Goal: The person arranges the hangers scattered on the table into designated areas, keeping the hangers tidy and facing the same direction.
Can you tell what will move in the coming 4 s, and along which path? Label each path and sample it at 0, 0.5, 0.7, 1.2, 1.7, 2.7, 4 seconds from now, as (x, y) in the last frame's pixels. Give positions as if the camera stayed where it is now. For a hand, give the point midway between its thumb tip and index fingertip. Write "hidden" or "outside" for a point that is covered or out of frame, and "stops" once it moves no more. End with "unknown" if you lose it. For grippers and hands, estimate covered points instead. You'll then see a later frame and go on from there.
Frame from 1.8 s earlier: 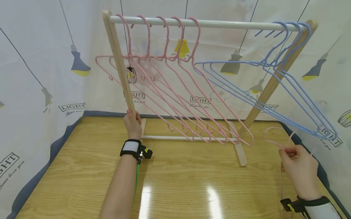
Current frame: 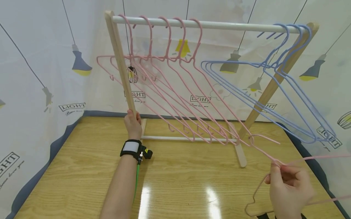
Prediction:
pink plastic hanger: (282, 165) (285, 179) (271, 178) (269, 170) (270, 157) (261, 115) (218, 54)
right hand: (274, 163) (270, 173) (261, 172) (254, 170) (255, 162) (254, 119) (213, 62)

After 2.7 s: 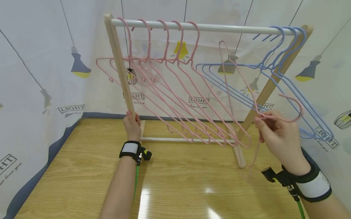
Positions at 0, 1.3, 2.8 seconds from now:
pink plastic hanger: (258, 115) (215, 56) (210, 65)
right hand: (251, 119) (211, 64) (210, 76)

